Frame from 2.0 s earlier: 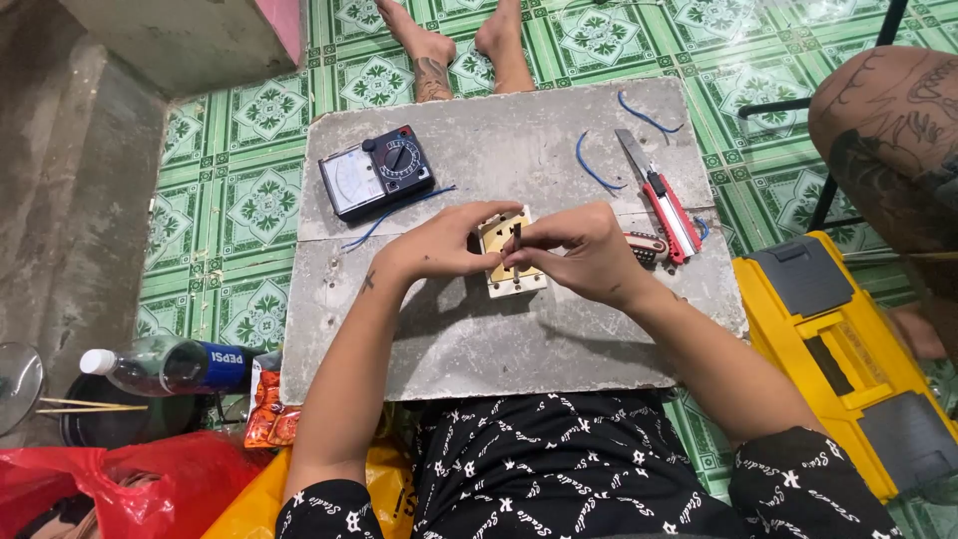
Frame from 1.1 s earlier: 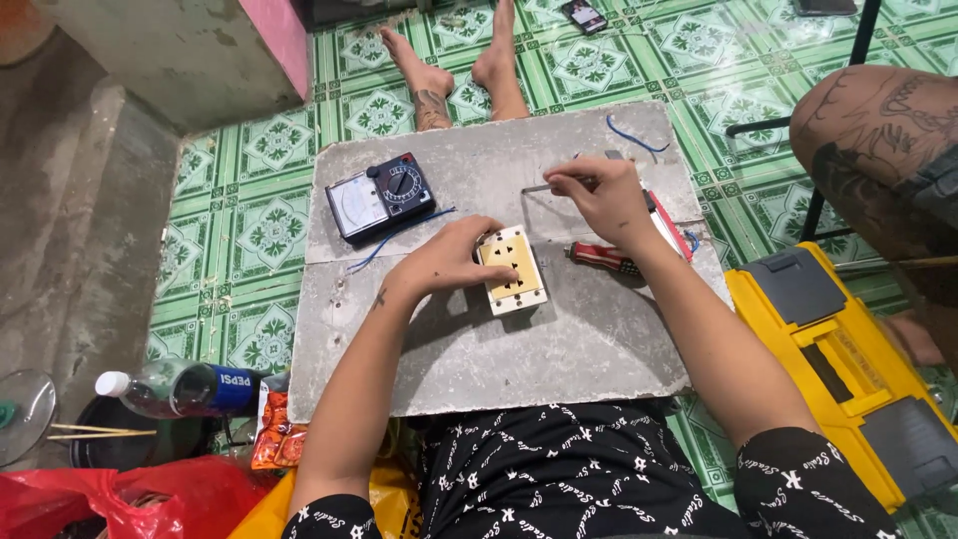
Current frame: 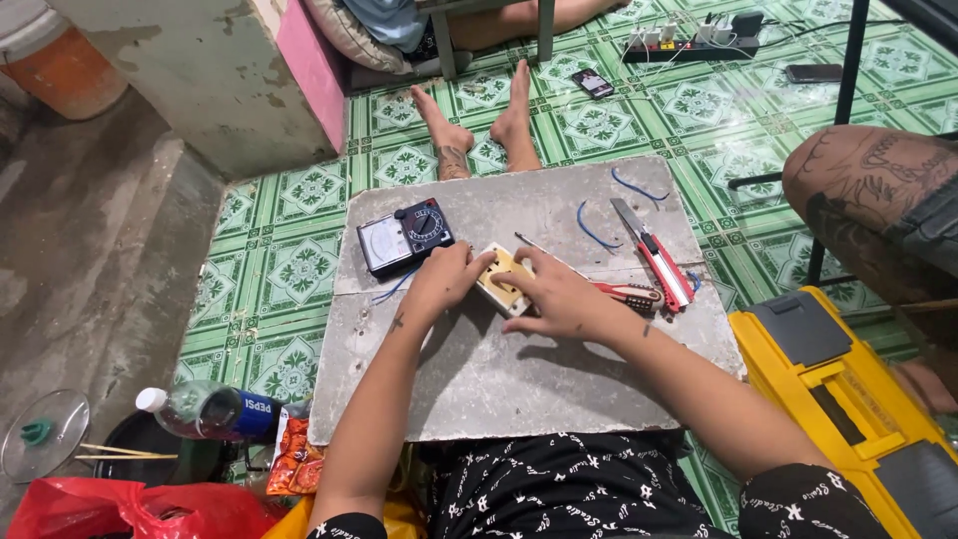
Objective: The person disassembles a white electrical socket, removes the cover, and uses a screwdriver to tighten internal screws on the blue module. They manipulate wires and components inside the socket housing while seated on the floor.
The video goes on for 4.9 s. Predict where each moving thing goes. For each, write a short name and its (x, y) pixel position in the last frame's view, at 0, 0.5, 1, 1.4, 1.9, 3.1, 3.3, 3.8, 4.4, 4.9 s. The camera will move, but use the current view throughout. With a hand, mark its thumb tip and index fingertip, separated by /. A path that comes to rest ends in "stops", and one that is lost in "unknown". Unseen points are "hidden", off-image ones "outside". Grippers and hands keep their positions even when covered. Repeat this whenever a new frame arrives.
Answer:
white socket with yellow face: (504, 281) (505, 260) (505, 261) (507, 266) (510, 274) (517, 278) (517, 268) stops
metal screwdriver shaft: (542, 252) (542, 252) (542, 252) (542, 252) (549, 257) (575, 215) (576, 214) (553, 235) (571, 215) (551, 242)
left hand: (491, 256)/(468, 274) (466, 234)/(457, 252) (506, 280)/(502, 233) (509, 291)/(505, 238) (500, 303)/(515, 251) (494, 297)/(530, 259) (489, 289)/(532, 261) (502, 295)/(540, 262) (511, 262)/(519, 243) (531, 264)/(534, 251)
right hand: (504, 330)/(496, 279) (573, 233)/(573, 230) (605, 250)/(595, 241) (597, 247)/(591, 235) (560, 262)/(554, 250) (567, 213)/(557, 203) (567, 210)/(559, 200) (544, 240)/(543, 226) (557, 222)/(539, 220) (539, 247)/(543, 269)

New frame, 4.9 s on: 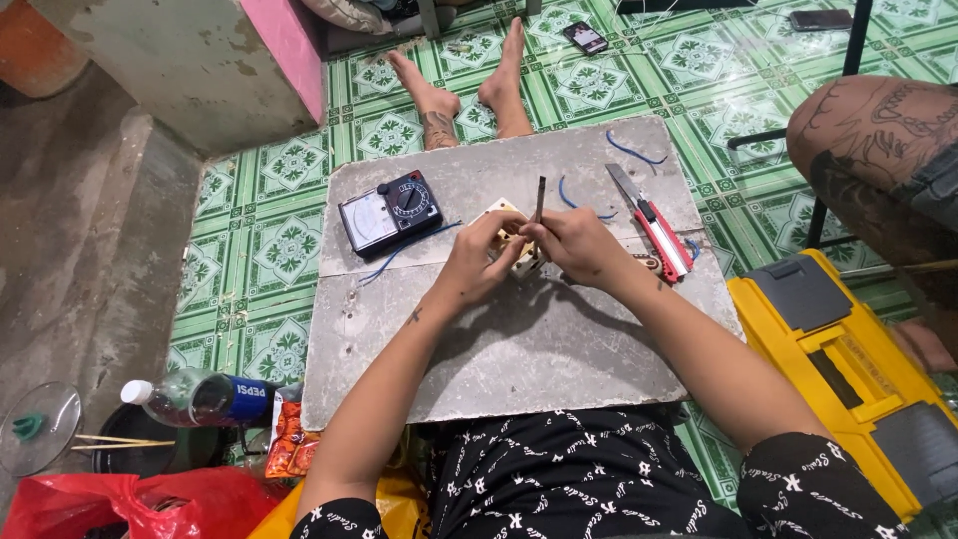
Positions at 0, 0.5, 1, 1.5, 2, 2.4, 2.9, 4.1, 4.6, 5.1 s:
left hand: (524, 238)/(527, 225) (530, 249)/(533, 240) (532, 247)/(535, 240) (534, 245)/(539, 236) (535, 251)/(533, 243) stops
right hand: (531, 220)/(537, 244) (535, 217)/(537, 240) (529, 220)/(535, 219) (530, 220)/(519, 201) (524, 225)/(522, 212) (524, 228)/(520, 215) (529, 223)/(523, 209) (529, 229)/(520, 201) (528, 225)/(525, 215) (526, 228)/(523, 217)

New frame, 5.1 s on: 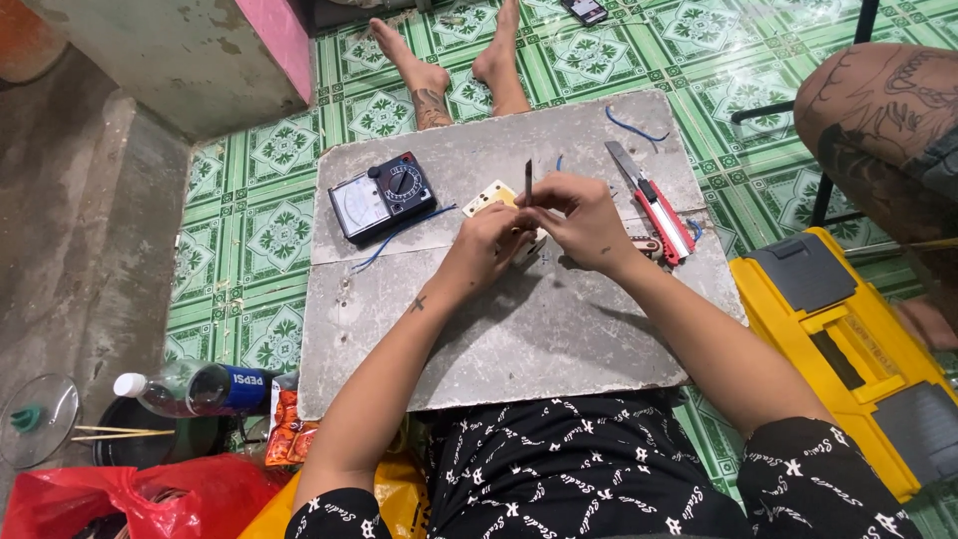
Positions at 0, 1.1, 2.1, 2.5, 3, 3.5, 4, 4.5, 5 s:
metal screwdriver shaft: (528, 196) (528, 199) (528, 190) (534, 191) (538, 182) (541, 176) (535, 187) (535, 187) (539, 220)
left hand: (528, 231)/(531, 227) (529, 229)/(529, 221) (534, 230)/(531, 225) (530, 232)/(527, 226) (526, 239)/(529, 229) (536, 237)/(519, 233) (532, 237)/(527, 233) (535, 237)/(523, 235) (490, 212)/(499, 198)
right hand: (523, 209)/(519, 197) (524, 207)/(518, 197) (527, 201)/(509, 181) (526, 201)/(508, 169) (536, 194)/(523, 160) (553, 188)/(531, 171) (556, 194)/(531, 183) (556, 192)/(539, 186) (527, 236)/(537, 224)

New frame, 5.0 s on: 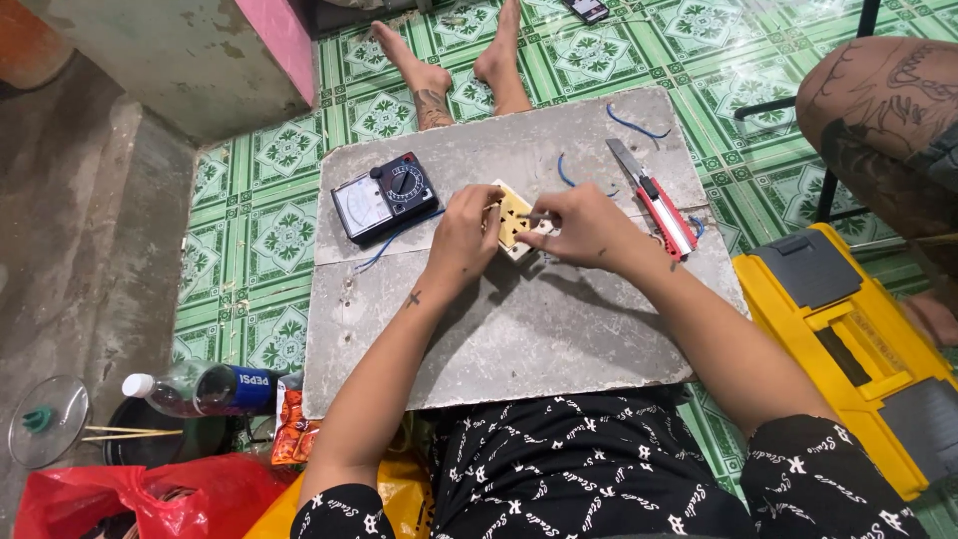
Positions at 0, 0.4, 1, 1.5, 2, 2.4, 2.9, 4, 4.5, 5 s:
white socket with yellow face: (513, 220) (509, 216) (513, 219) (516, 224) (532, 250) (537, 272) (534, 288) stops
metal screwdriver shaft: (540, 220) (530, 225) (536, 225) (543, 207) (553, 176) (538, 185) (532, 205) (534, 221) stops
left hand: (492, 213)/(500, 198) (512, 224)/(502, 194) (519, 228)/(510, 193) (524, 226)/(510, 196) (536, 249)/(524, 197) (539, 270)/(538, 232) (540, 286)/(538, 253) (538, 278)/(545, 256) (532, 253)/(527, 258) (529, 247)/(530, 248)
right hand: (529, 236)/(539, 224) (529, 232)/(539, 222) (545, 237)/(539, 224) (550, 224)/(549, 205) (559, 193)/(551, 177) (531, 191)/(524, 191) (526, 205)/(522, 202) (517, 234)/(532, 226) (516, 230)/(544, 234) (516, 228)/(523, 233)

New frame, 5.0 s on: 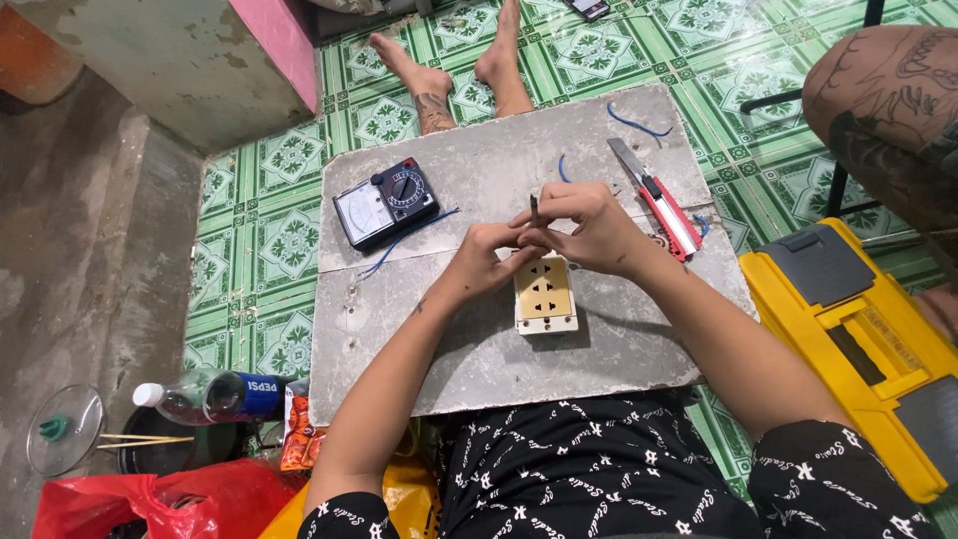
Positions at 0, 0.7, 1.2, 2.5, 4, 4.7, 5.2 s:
white socket with yellow face: (543, 292) (540, 291) (543, 291) (543, 296) (569, 308) stops
metal screwdriver shaft: (536, 223) (531, 214) (529, 215) (535, 213) (529, 243) (536, 240) (537, 231)
left hand: (535, 248)/(536, 250) (542, 247)/(541, 237) (541, 247)/(541, 246) (535, 293)/(540, 256) (525, 334)/(533, 280) (538, 280)/(546, 269) (546, 278)/(543, 272)
right hand: (520, 230)/(528, 235) (530, 220)/(523, 214) (529, 225)/(518, 216) (535, 215)/(524, 207) (534, 249)/(508, 233) (540, 236)/(523, 231) (539, 231)/(527, 229)

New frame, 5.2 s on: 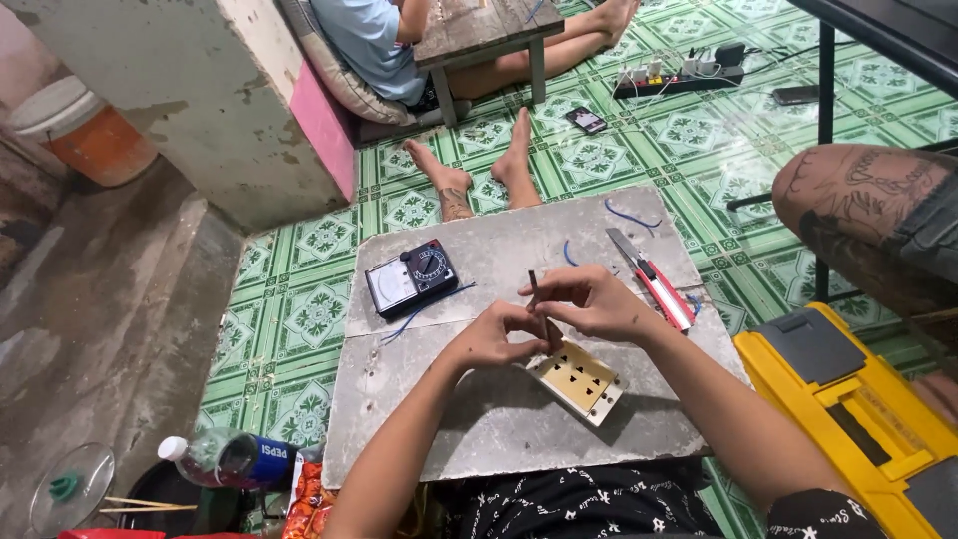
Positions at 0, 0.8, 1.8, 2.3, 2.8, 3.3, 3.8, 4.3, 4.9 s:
metal screwdriver shaft: (540, 308) (540, 312) (537, 304) (545, 292) (554, 290) (555, 291) (552, 296) (549, 299) (546, 301)
right hand: (542, 308)/(532, 306) (538, 322)/(527, 309) (539, 310)/(525, 307) (547, 298)/(534, 291) (554, 283)/(543, 279) (554, 289)/(541, 283) (550, 294)/(534, 285) (546, 298)/(533, 286) (546, 301)/(529, 291)

